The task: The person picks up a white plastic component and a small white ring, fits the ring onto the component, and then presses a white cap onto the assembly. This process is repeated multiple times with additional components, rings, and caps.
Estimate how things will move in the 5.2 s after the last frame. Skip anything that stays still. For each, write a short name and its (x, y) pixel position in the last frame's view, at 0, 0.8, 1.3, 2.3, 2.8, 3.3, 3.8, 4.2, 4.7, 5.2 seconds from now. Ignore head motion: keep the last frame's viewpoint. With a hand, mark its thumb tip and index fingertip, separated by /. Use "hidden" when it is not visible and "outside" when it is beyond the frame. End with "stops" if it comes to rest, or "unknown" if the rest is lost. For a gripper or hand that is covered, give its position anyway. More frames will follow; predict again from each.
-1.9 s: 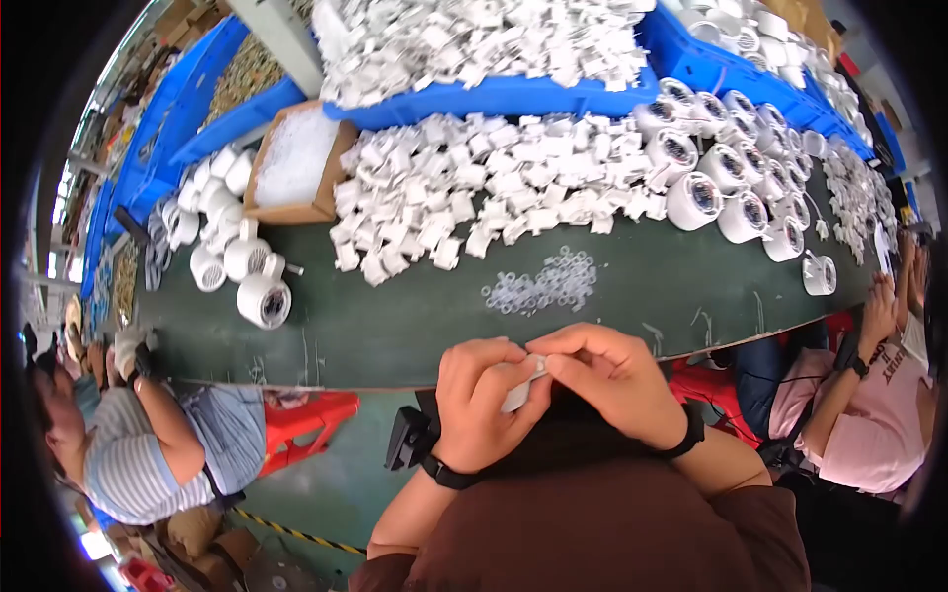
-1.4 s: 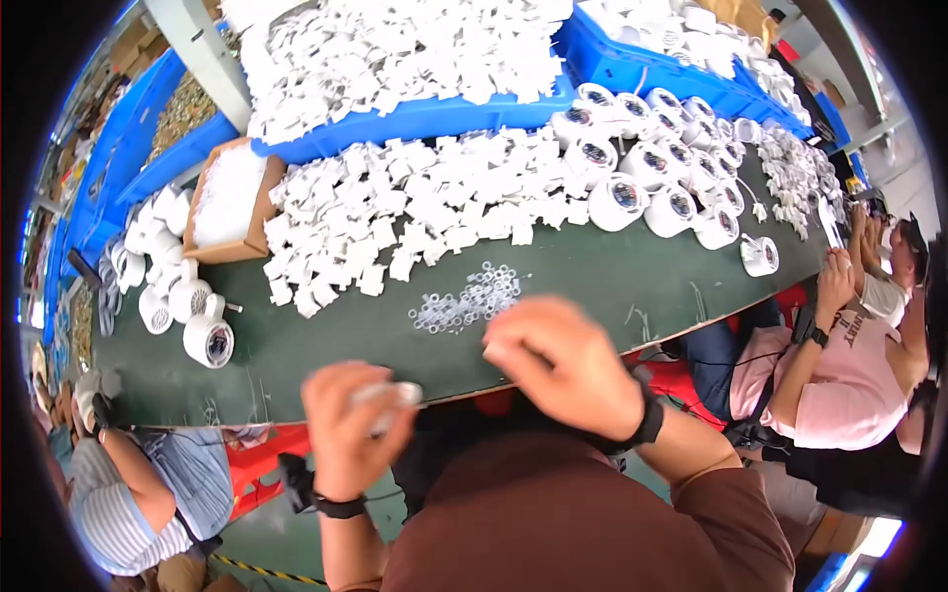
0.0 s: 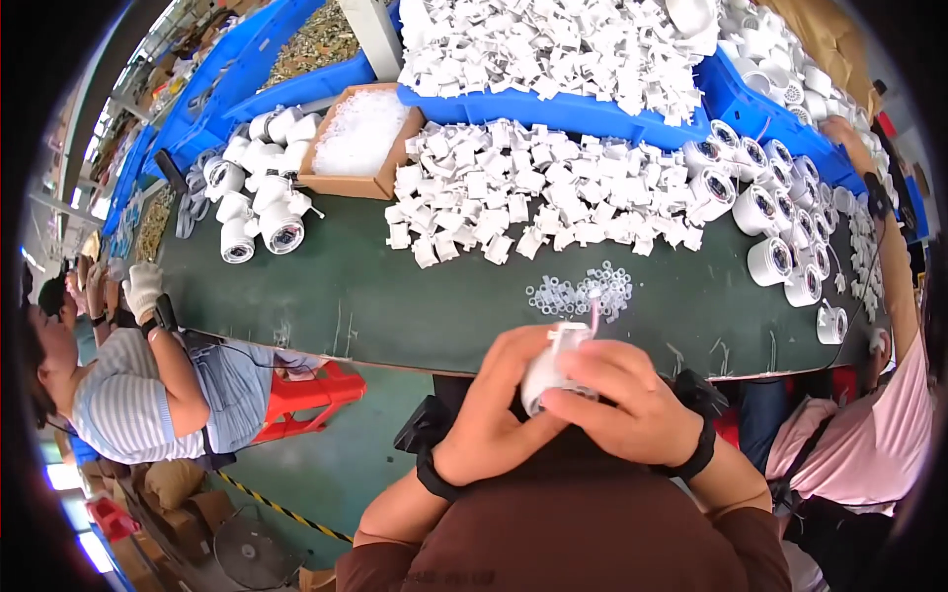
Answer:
white cylindrical camera housing: (555, 379) (530, 384) (540, 383) (564, 404) (556, 389) (534, 359) (536, 365) (546, 372) (544, 376) (575, 375)
small white plastic cap: hidden hidden hidden (610, 347) (580, 350) (548, 356) (536, 356) (543, 364) (538, 365) (573, 365)
small white plastic cap: hidden hidden hidden (616, 275) (616, 275) (616, 275) (616, 275) (616, 273) (655, 216) hidden
left hand: (571, 414)/(558, 333) (527, 373)/(535, 351) (538, 374)/(542, 361) (557, 382)/(567, 382) (560, 382)/(566, 367) (531, 360)/(539, 322) (547, 371)/(543, 336) (549, 373)/(547, 350) (546, 373)/(544, 351) (570, 375)/(573, 353)
right hand: (574, 406)/(541, 391) (571, 367)/(562, 361) (585, 354)/(583, 347) (620, 354)/(607, 332) (591, 363)/(576, 327) (553, 379)/(551, 335) (550, 376)/(548, 342) (622, 284)/(624, 267) (656, 224)/(666, 203) (639, 287)/(642, 282)

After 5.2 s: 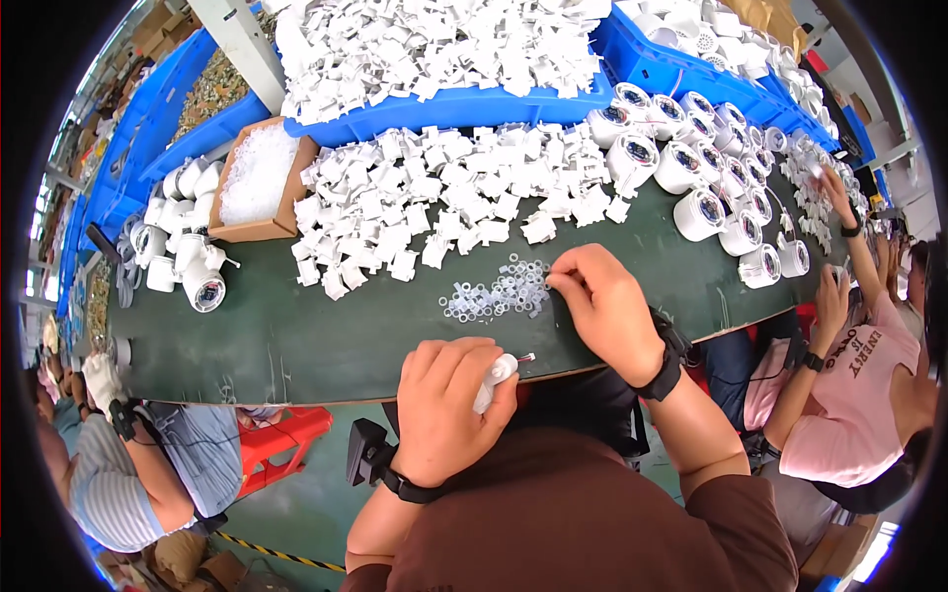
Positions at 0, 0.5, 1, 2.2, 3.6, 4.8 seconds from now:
white cylindrical camera housing: (492, 385) (497, 388) (491, 391) (226, 306) (222, 298) (222, 298)
white cylindrical camera housing: (699, 215) (699, 215) (699, 215) (705, 215) (460, 384) (489, 429)
small translucent white ring: (550, 280) (515, 373) hidden hidden hidden hidden
left hand: (502, 377)/(499, 356) (509, 383)/(510, 355) (511, 386)/(496, 359) (248, 310)/(199, 296) (476, 382)/(463, 347) (477, 388)/(495, 387)
right hand: (561, 272)/(563, 266) (533, 369)/(517, 357) (518, 382)/(502, 369) (682, 230)/(721, 198) (503, 383)/(491, 374) (543, 323)/(531, 277)

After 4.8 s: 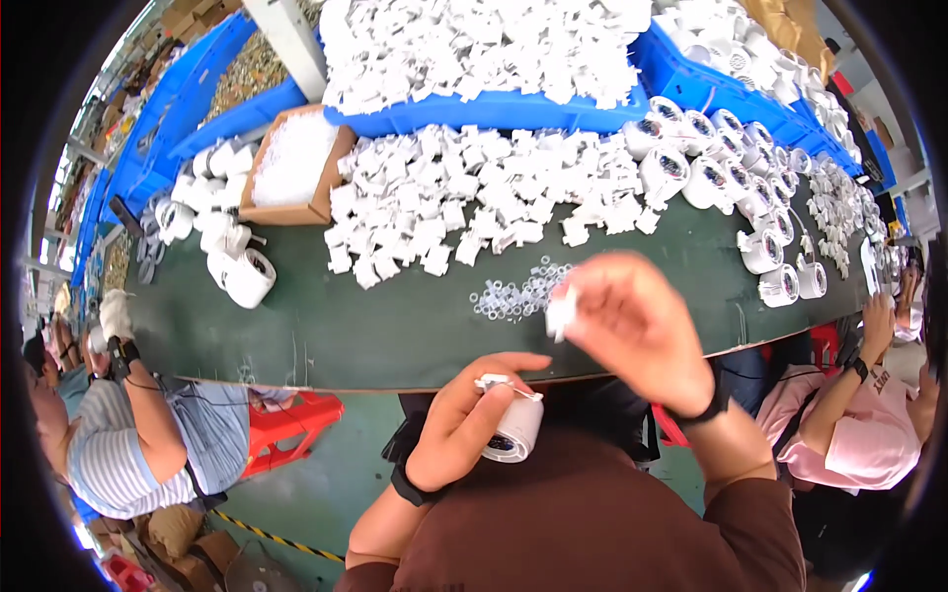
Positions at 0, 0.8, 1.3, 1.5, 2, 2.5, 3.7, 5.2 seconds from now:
white cylindrical camera housing: (511, 425) (483, 371) (487, 373) (486, 374) (500, 377) (508, 379) (500, 383) (279, 280)
white cylindrical camera housing: (665, 172) (665, 172) (665, 172) (665, 172) (665, 172) (665, 172) (665, 172) (677, 211)
small white plastic cap: (561, 314) (504, 366) (491, 359) (490, 361) (511, 362) (521, 361) (507, 372) (287, 247)
small translucent white ring: hidden hidden hidden hidden hidden (540, 262) (519, 367) hidden
left hand: (501, 383)/(519, 384) (488, 365)/(493, 337) (500, 381)/(496, 339) (501, 374)/(500, 343) (509, 371)/(509, 348) (521, 374)/(520, 347) (516, 378)/(510, 364) (371, 367)/(347, 337)
right hand: (572, 323)/(564, 277) (516, 390)/(503, 347) (506, 385)/(499, 348) (518, 380)/(508, 346) (588, 247)/(583, 235) (553, 264)/(551, 254) (532, 365)/(526, 356) (700, 186)/(669, 173)

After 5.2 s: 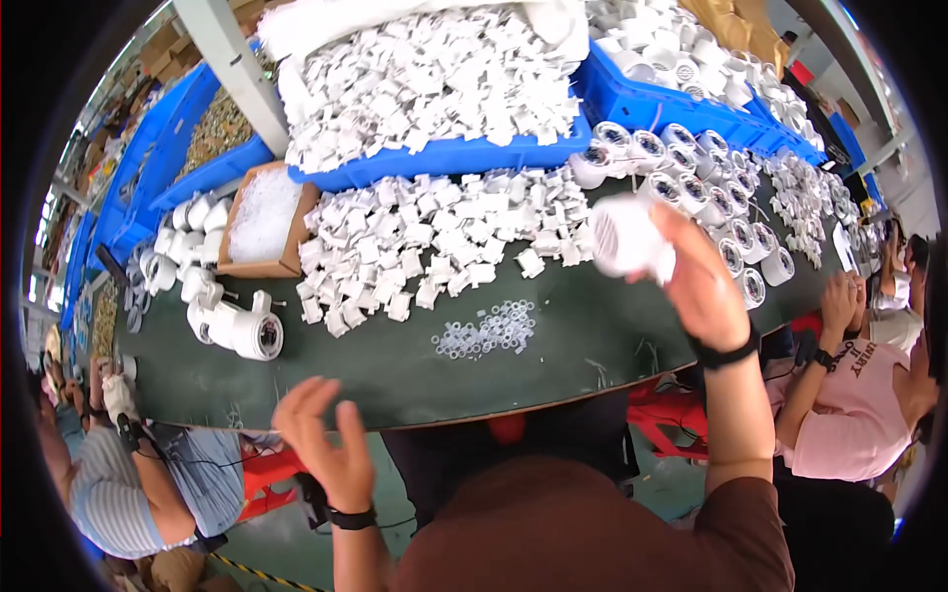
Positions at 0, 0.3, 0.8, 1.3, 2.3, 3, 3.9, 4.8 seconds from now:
white cylindrical camera housing: (628, 237) (493, 401) (469, 413) (477, 412) (476, 441) (456, 406) (465, 401) (472, 418)
small white plastic cap: hidden hidden hidden hidden (509, 383) (474, 396) (467, 389) (484, 400)
left hand: (351, 407)/(327, 380) (512, 434)/(487, 370) (476, 403)/(476, 378) (476, 397)/(479, 384) (467, 409)/(491, 414) (455, 396)/(457, 369) (470, 409)/(462, 371) (481, 408)/(480, 384)
right hand: (647, 211)/(618, 200) (514, 384)/(496, 387) (489, 402)/(475, 387) (498, 396)/(489, 389) (521, 401)/(503, 368) (483, 418)/(469, 375) (480, 412)/(472, 377) (552, 329)/(550, 326)

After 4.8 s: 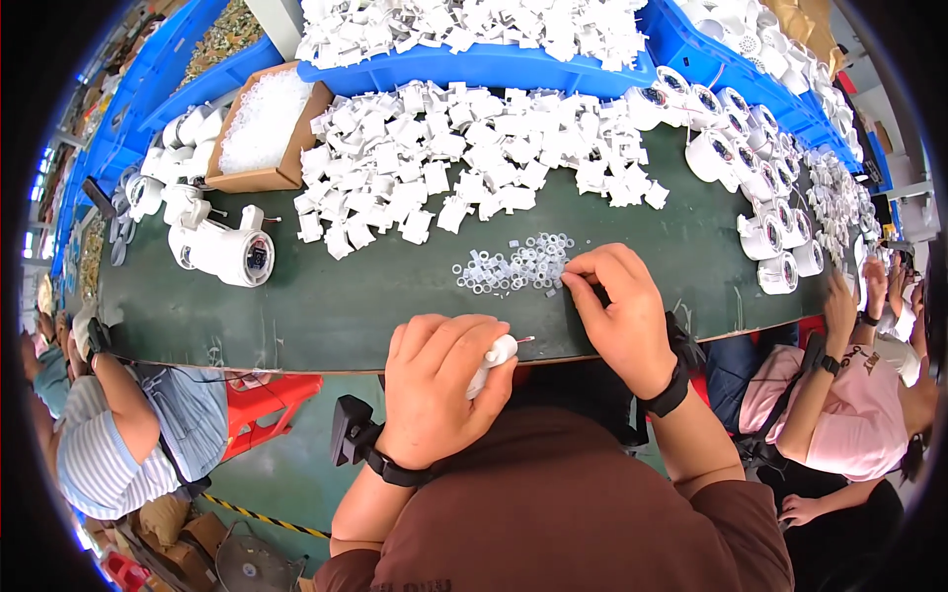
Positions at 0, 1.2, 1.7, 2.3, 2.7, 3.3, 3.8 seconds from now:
white cylindrical camera housing: (487, 370) (489, 369) (451, 377) (161, 243) hidden hidden hidden
white cylindrical camera housing: (778, 274) (778, 274) (778, 274) (771, 281) (610, 356) (473, 365) (485, 365)
small white plastic cap: (502, 349) (499, 351) (476, 365) hidden hidden hidden hidden
small translucent white ring: (564, 275) (509, 349) hidden hidden hidden hidden hidden
left hand: (497, 358)/(500, 331) (506, 360)/(494, 337) (462, 370)/(460, 353) (305, 315)/(276, 284) (542, 421)/(549, 352) (485, 360)/(475, 323) (485, 353)/(488, 336)
right hand: (579, 275)/(580, 271) (520, 352)/(506, 336) (514, 358)/(501, 349) (766, 279)/(779, 258) (653, 358)/(603, 309) (499, 370)/(485, 331) (508, 345)/(502, 338)

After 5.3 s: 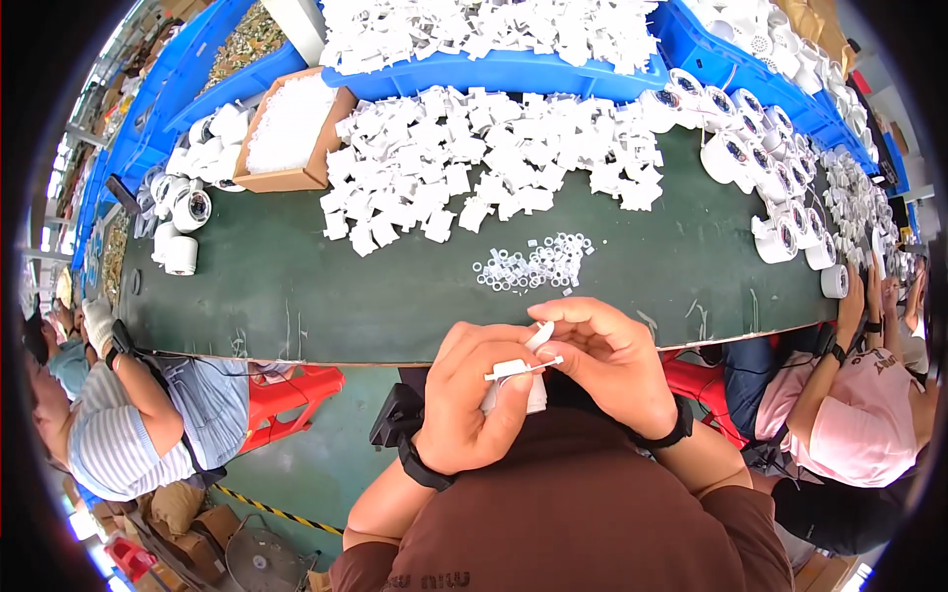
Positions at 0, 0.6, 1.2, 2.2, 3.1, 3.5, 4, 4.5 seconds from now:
white cylindrical camera housing: (518, 386) (469, 357) (477, 347) (508, 362) (498, 364) (490, 370) (367, 326) hidden
small white plastic cap: (541, 334) (508, 344) (496, 333) (524, 340) (520, 350) (521, 345) hidden hidden
small translucent white ring: hidden hidden hidden (587, 248) (527, 341) (526, 341) hidden hidden
left hand: (528, 375)/(532, 363) (483, 341)/(494, 314) (497, 352)/(497, 309) (518, 354)/(523, 322) (521, 361)/(518, 334) (519, 353)/(511, 343) (372, 333)/(349, 303) (329, 298)/(292, 261)
right hand: (546, 354)/(531, 308) (521, 366)/(502, 312) (506, 359)/(503, 317) (598, 253)/(602, 245) (541, 354)/(530, 333) (540, 344)/(524, 324) (613, 260)/(616, 246) (714, 172)/(753, 144)

